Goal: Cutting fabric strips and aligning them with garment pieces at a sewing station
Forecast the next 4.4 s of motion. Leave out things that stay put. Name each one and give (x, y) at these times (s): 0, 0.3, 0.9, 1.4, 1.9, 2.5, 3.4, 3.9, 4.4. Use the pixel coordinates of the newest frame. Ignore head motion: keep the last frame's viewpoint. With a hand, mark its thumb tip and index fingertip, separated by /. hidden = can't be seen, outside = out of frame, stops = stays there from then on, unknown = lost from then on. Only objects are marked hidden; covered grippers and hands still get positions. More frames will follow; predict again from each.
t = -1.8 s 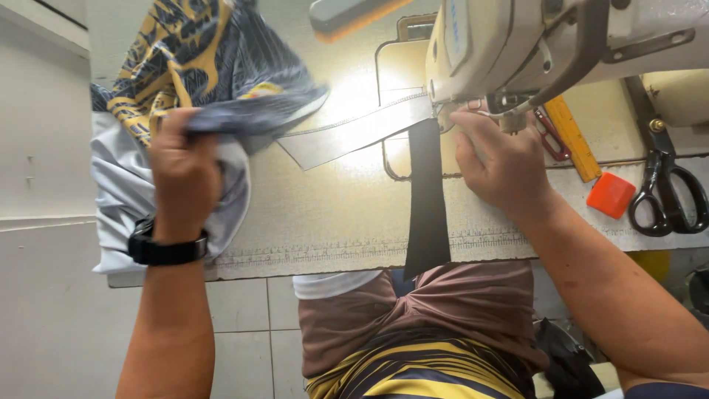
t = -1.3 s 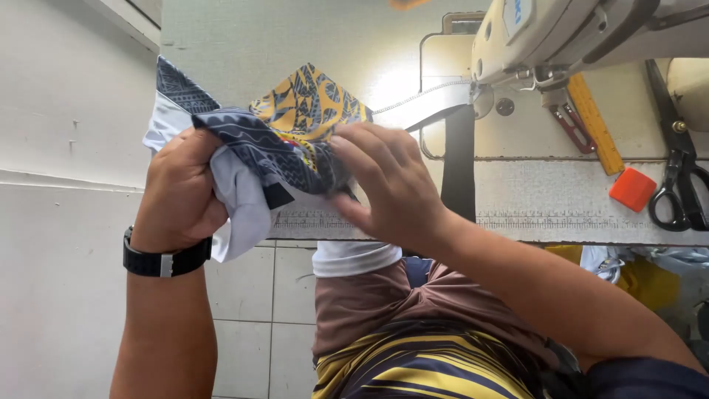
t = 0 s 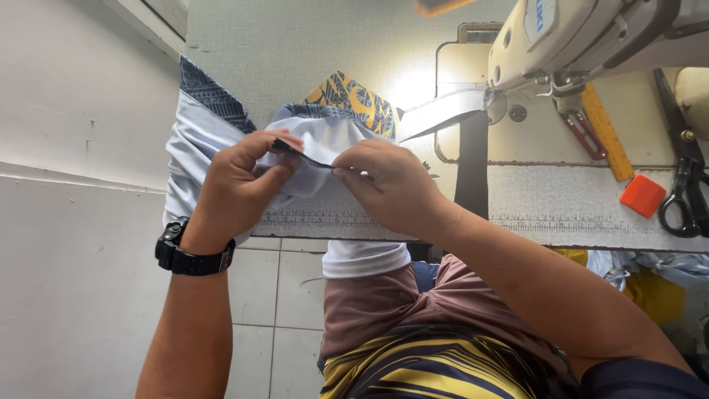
pale blue jersey panel with navy and yellow print: (282, 150) (289, 144) (274, 161) (299, 166) (288, 169) (262, 158) (260, 163) (264, 163) (274, 157)
large black tailor's scissors: (687, 166) (687, 166) (687, 166) (687, 166) (692, 168) (541, 294) (481, 277) (492, 279) (698, 197)
left hand: (295, 162)/(299, 148) (292, 158)/(297, 164) (265, 141)/(263, 142) (347, 133)/(339, 136) (329, 170)/(325, 175) (386, 190)/(375, 201) (393, 210)/(384, 219) (389, 208)/(378, 215) (228, 117)/(239, 132)
right hand: (342, 167)/(331, 172) (341, 172)/(330, 170) (317, 198)/(310, 192) (488, 224)/(485, 207) (693, 217)/(708, 184) (536, 350)/(530, 274) (485, 330)/(467, 267) (487, 327)/(483, 272) (665, 236)/(697, 180)

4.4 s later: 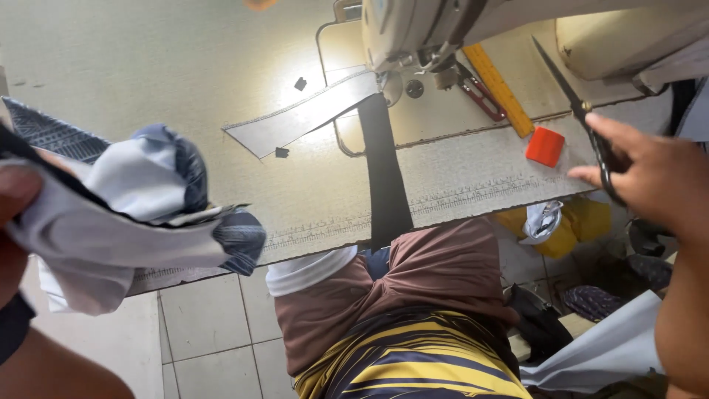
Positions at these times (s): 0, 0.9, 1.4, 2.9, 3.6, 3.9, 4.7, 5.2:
pale blue jersey panel with navy and yellow print: (127, 205) (38, 239) (93, 202) (199, 187) (214, 165) (241, 168) (258, 153) (253, 153)
large black tailor's scissors: (593, 133) (589, 106) stops
left hand: (43, 172)/(78, 183) outside outside (180, 123)/(189, 137) (223, 67)/(207, 87) (334, 94)/(327, 102) (366, 96)/(363, 94) (371, 112)/(365, 110)
right hand: (571, 178)/(590, 117) (286, 206)/(275, 198) (261, 259)/(252, 228) (303, 167)/(302, 179) (297, 184)/(286, 140) (368, 195)/(358, 169) (396, 179)/(385, 157) (394, 201)/(386, 173)

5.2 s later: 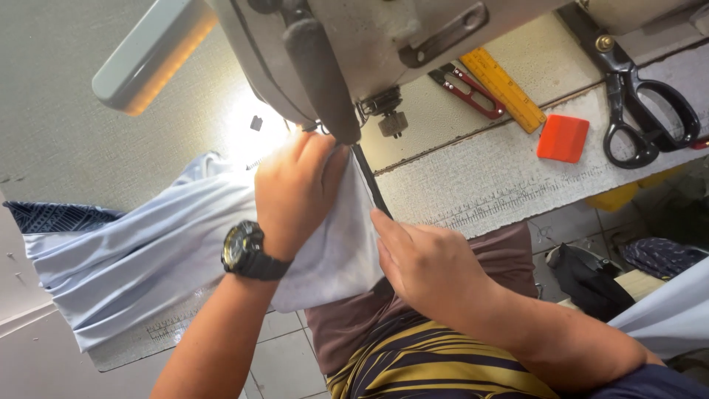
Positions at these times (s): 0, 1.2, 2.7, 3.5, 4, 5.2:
pale blue jersey panel with navy and yellow print: (216, 233) (227, 232) (206, 219) (208, 225) (202, 237) (208, 221)
left hand: (341, 148)/(332, 148) (321, 166)/(312, 180) (332, 146)/(322, 162) (326, 139)/(321, 153) (333, 167)/(342, 161) (338, 155)/(327, 136)
right hand: (383, 244)/(370, 213) (381, 211)/(378, 206) (375, 192)/(388, 207) (366, 200)/(356, 159) (362, 188)/(358, 171) (358, 156)/(343, 130)

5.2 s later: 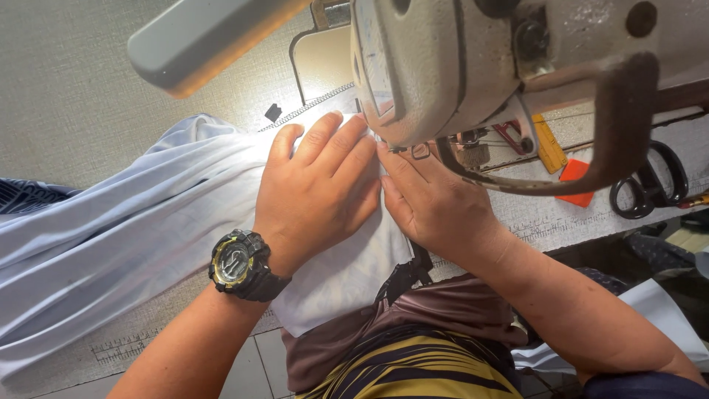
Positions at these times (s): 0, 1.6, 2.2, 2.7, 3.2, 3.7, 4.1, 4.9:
pale blue jersey panel with navy and yellow print: (211, 227) (204, 227) (197, 230) (204, 232) (236, 222) (250, 225) (256, 222) (234, 226)
black fabric strip: (419, 253) (419, 253) (419, 253) (419, 253) (419, 253) (419, 253) (419, 253) (411, 199)
left hand: (373, 170)/(367, 148) (374, 169)/(368, 145) (373, 165)/(364, 146) (375, 172)/(368, 147) (407, 261)/(406, 234) (409, 259)/(403, 230) (398, 252)/(411, 238) (401, 202)/(400, 179)
right hand: (391, 173)/(381, 142) (701, 122)/(703, 135) (697, 114)/(706, 95) (543, 204)/(537, 198) (431, 287)/(438, 290) (433, 295)/(438, 283) (429, 263)/(419, 244) (421, 267)/(425, 255)

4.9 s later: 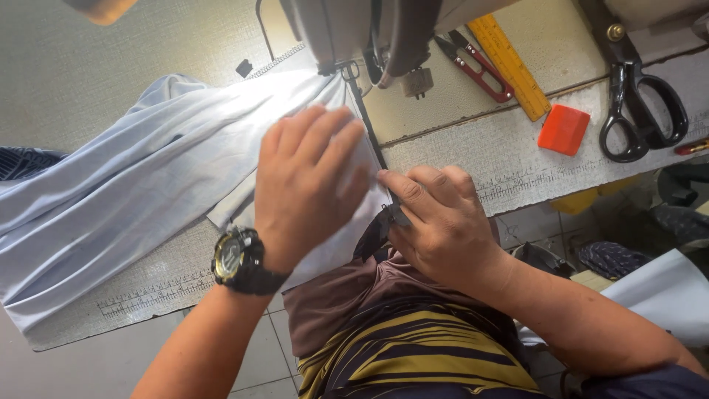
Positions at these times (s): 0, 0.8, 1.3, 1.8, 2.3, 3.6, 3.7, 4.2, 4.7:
pale blue jersey panel with navy and yellow print: (199, 177) (172, 160) (165, 154) (153, 107) (174, 119) (173, 119) (168, 120) (141, 107) (143, 105)
black fabric strip: (376, 150) (363, 115) (357, 105) (356, 129) (355, 153) (362, 125) (359, 122) hidden hidden
left hand: (365, 153)/(360, 128) (336, 114)/(328, 99) (333, 107)/(321, 88) (344, 164)/(346, 114) (347, 127)/(347, 121) (343, 169)/(355, 151) (344, 169)/(353, 149) (328, 123)/(329, 100) (325, 115)/(329, 113)
right hand: (388, 218)/(396, 208) (375, 183)/(394, 192) (367, 172)/(384, 181) (366, 144)/(386, 157) (391, 164)/(371, 148) (384, 180)/(385, 185) (384, 182)/(383, 184) (364, 140)/(371, 141) (370, 145)/(377, 153)

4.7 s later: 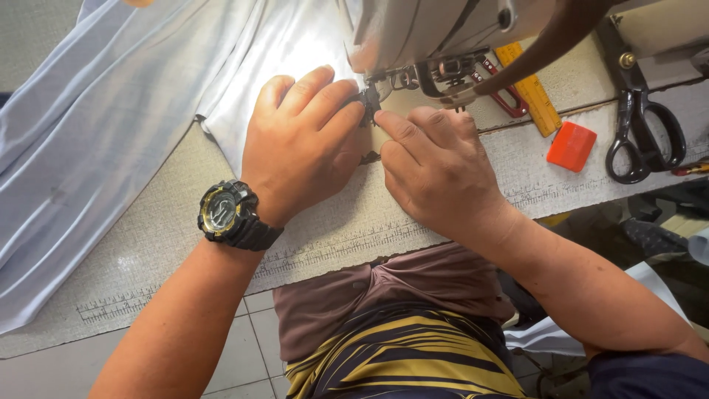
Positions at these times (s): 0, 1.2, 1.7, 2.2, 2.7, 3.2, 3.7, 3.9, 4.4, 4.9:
pale blue jersey panel with navy and yellow print: (155, 94) (118, 101) (82, 141) (57, 185) (143, 285) (136, 281) (131, 297) (127, 303) (130, 306) (129, 308)
large black tailor's scissors: (634, 102) (634, 102) (634, 102) (634, 102) (634, 102) (634, 102) (634, 104) (635, 99) (484, 278) (414, 267)
black fabric strip: hidden hidden hidden (206, 56) (265, 143) (321, 224) (311, 240) stops
white fabric strip with stitched edge: hidden hidden hidden outside (100, 206) (94, 193) (54, 234) (50, 262) (63, 285) (67, 286)
left hand: (348, 119)/(353, 117) (330, 86)/(335, 51) (300, 44)/outside (195, 77)/(130, 11) (283, 229)/(254, 184) (288, 225)/(266, 181) (294, 235)/(289, 215) (289, 232)/(285, 215) stops

